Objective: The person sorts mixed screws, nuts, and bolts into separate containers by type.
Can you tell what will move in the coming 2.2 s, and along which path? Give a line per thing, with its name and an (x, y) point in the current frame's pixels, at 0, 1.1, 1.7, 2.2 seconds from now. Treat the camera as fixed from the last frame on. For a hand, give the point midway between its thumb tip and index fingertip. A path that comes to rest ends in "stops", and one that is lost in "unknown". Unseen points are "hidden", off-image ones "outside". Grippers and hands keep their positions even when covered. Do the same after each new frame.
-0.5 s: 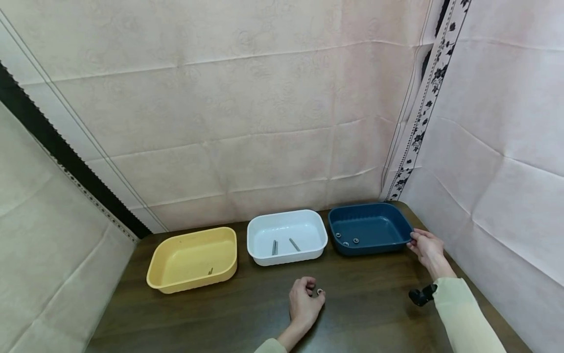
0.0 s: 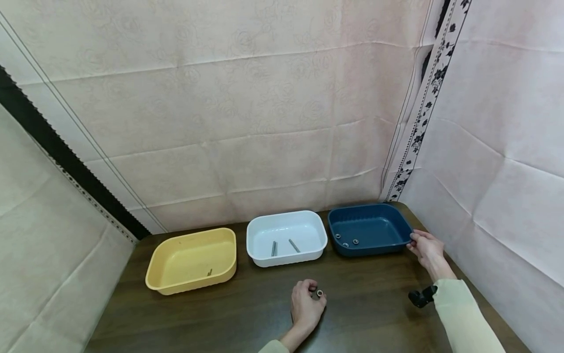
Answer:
silver hex nut: (319, 293) (327, 265) (348, 244) (349, 239)
left hand: (319, 292) (330, 266) (350, 243) (352, 239)

